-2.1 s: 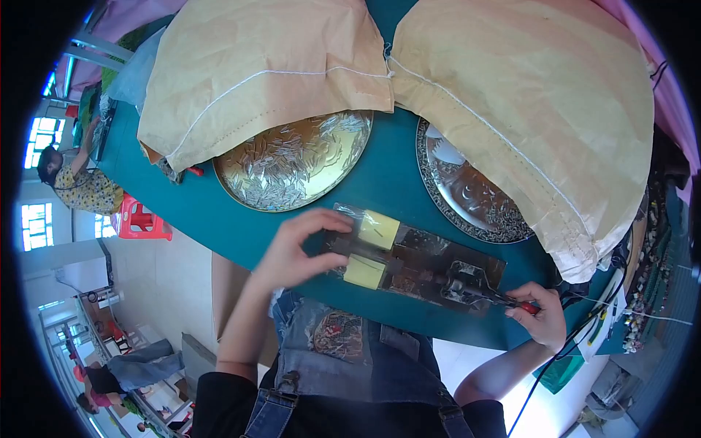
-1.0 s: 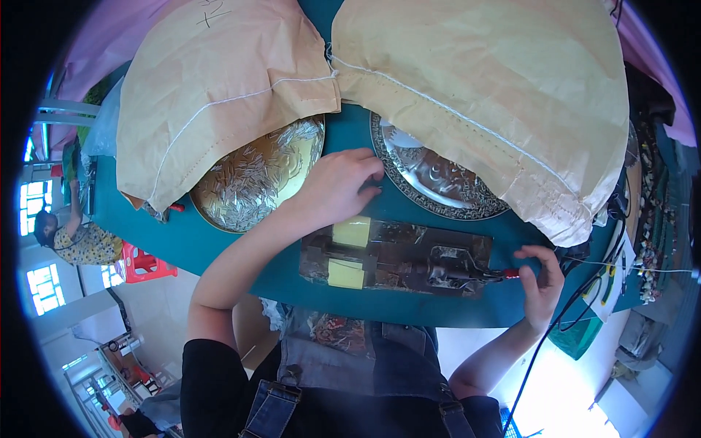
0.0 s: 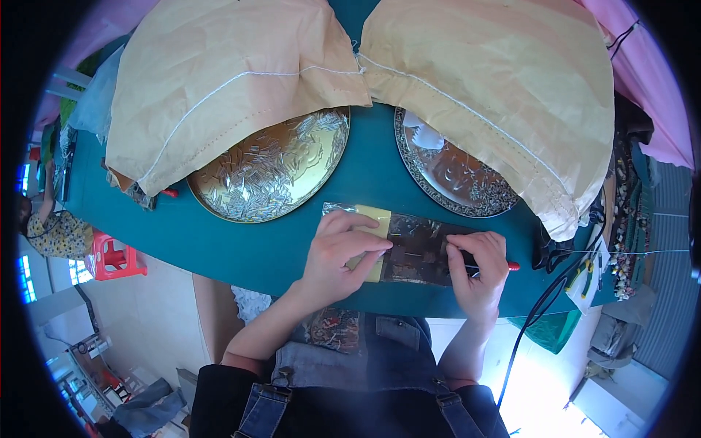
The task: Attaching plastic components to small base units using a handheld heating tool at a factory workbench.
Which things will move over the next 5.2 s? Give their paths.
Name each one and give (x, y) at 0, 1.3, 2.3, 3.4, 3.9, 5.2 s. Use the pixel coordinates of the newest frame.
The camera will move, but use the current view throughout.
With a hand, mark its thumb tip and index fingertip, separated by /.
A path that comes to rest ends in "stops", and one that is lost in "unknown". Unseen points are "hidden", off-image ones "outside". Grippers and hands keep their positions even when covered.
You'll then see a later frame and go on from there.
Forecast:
white plastic claw clip half: (427, 138) (427, 138) (427, 140) (437, 155) (394, 204) (360, 240)
white plastic claw clip half: hidden hidden hidden hidden (320, 231) (368, 256)
left hand: (380, 251)/(385, 248) (379, 253)/(384, 252) (232, 126)/(225, 108) (212, 136)/(202, 122) (305, 217)/(304, 203) (362, 259)/(359, 230)
right hand: (450, 247)/(453, 242) (451, 248)/(453, 240) (437, 144)/(450, 131) (445, 159)/(450, 158) (406, 209)/(402, 196) (375, 251)/(368, 234)

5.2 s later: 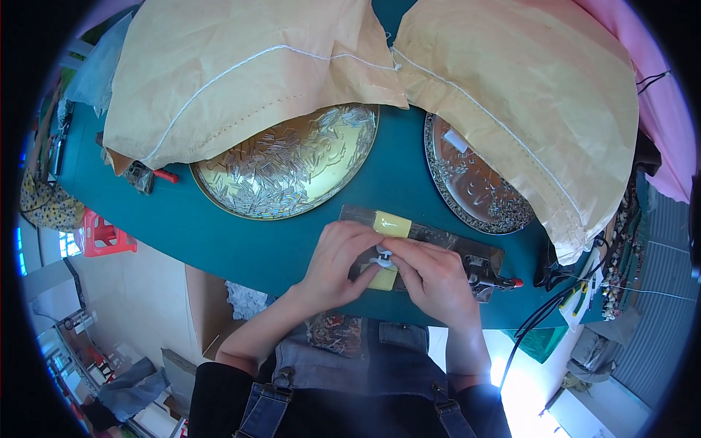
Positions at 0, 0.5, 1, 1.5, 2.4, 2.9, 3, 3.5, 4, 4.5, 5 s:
left hand: (374, 265)/(378, 237) (375, 268)/(380, 235) (375, 267)/(385, 246) stops
right hand: (392, 260)/(388, 243) (391, 273)/(388, 252) (390, 265)/(390, 251) (455, 222)/(463, 201) (473, 181)/(473, 180) (394, 265)/(392, 256) stops

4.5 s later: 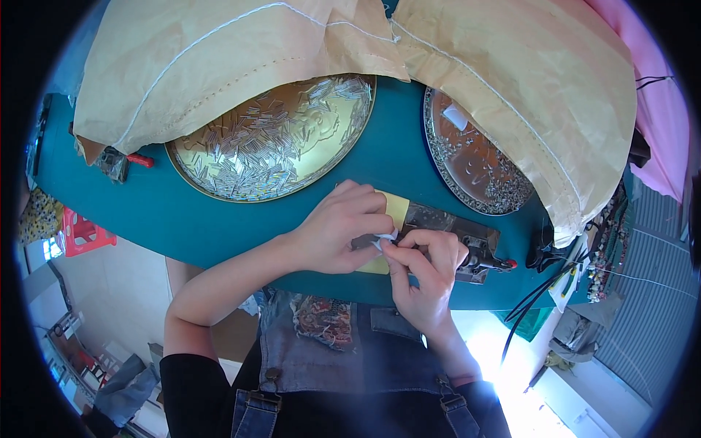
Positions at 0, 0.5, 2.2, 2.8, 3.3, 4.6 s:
red-handled toggle clamp lever: (509, 264) (509, 264) (524, 281) (518, 274) (505, 265) (506, 264)
white plastic claw clip half: (386, 237) (383, 233) (362, 237) (362, 237) (368, 231) (391, 240)
white plastic claw clip half: (379, 245) (376, 242) (357, 246) (358, 246) (366, 240) (380, 256)
left hand: (374, 247)/(384, 237) (375, 246)/(381, 232) (367, 247)/(360, 237) (368, 247)/(362, 237) (366, 250)/(370, 229) (380, 274)/(387, 244)
right hand: (386, 254)/(385, 246) (389, 251)/(387, 242) (553, 287)/(549, 267) (534, 278)/(531, 252) (524, 253)/(524, 240) (522, 253)/(518, 241)

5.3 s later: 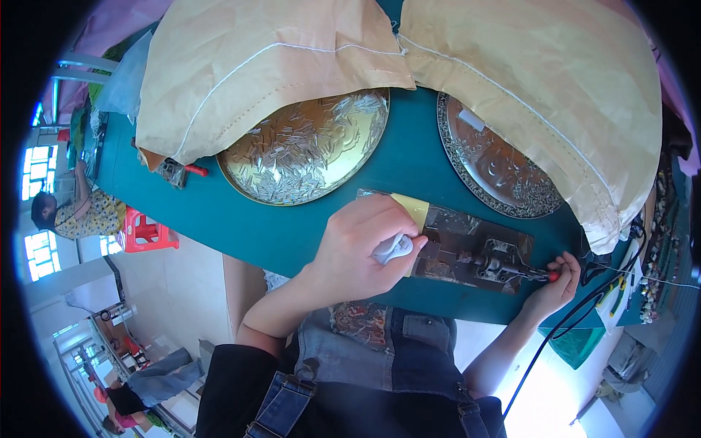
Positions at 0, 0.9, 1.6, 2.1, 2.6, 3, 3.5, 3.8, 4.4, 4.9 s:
red-handled toggle clamp lever: (550, 276) (548, 274) (546, 260) stops
white plastic claw clip half: (472, 119) (472, 119) (472, 119) (474, 116) (476, 131) (477, 143) (417, 179) (418, 176) (388, 194) (385, 221)
white plastic claw clip half: hidden hidden hidden hidden hidden (368, 240) (394, 234) stops
left hand: (419, 242)/(410, 236) (296, 299)/(290, 269) (368, 246)/(361, 208) (287, 103)/(282, 88) (276, 113)/(269, 98) (359, 243)/(368, 232) (374, 237)/(387, 225) (381, 235)/(386, 216) (384, 237)/(382, 202) (382, 238)/(384, 210)
right hand: (567, 265)/(564, 251) (565, 262)/(560, 254) (562, 244)/(558, 237) (470, 125)/(481, 101) (485, 124)/(500, 108) (474, 139)/(477, 135) (460, 165)/(466, 151) (422, 184)/(422, 163) (400, 205)/(395, 189) (394, 238)/(388, 212)

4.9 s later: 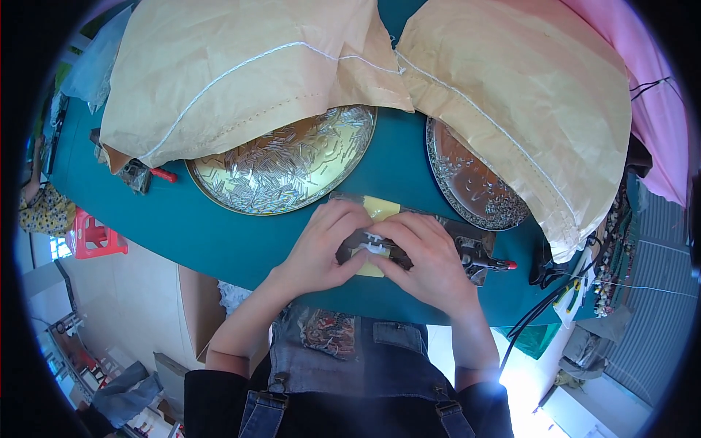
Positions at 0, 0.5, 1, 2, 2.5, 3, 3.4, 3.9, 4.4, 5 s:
small metal pin: hidden hidden hidden hidden (344, 156) (386, 242) (388, 242) hidden hidden hidden
left hand: (364, 253)/(370, 226) (366, 250)/(370, 229) (367, 250)/(367, 233) (370, 251)/(366, 237) (372, 251)/(374, 236) (373, 251)/(374, 237) (376, 252)/(379, 237) (372, 252)/(373, 238) unknown
right hand: (379, 253)/(377, 229) (382, 251)/(388, 229) (381, 250)/(386, 237) (361, 164)/(361, 146) (354, 163)/(359, 157) (389, 250)/(393, 244) (393, 249)/(398, 242) (451, 186)/(454, 175) (482, 183)/(482, 180) (455, 212)/(451, 200)

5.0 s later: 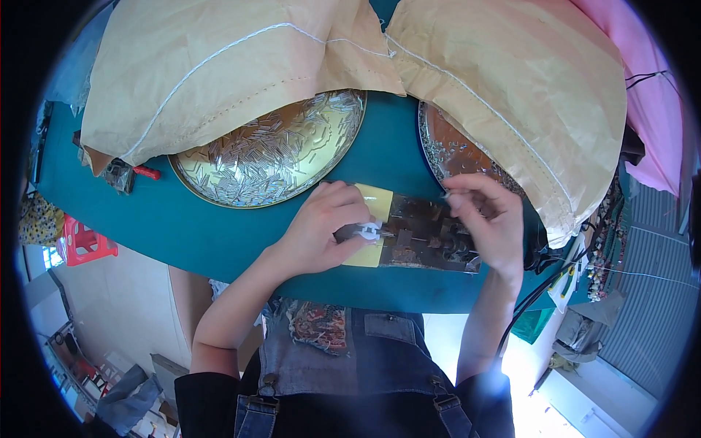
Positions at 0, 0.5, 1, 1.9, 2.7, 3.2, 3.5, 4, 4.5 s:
small metal spring: (446, 196) (418, 204) (426, 215) (375, 225) (367, 225) (369, 228) hidden hidden hidden
right hand: (449, 199)/(445, 186) (424, 202)/(415, 194) (429, 214)/(423, 201) (387, 231)/(382, 223) (379, 236)/(374, 224) (376, 242)/(373, 232) (374, 239)/(373, 232) (372, 240)/(373, 233) (494, 239)/(506, 223)

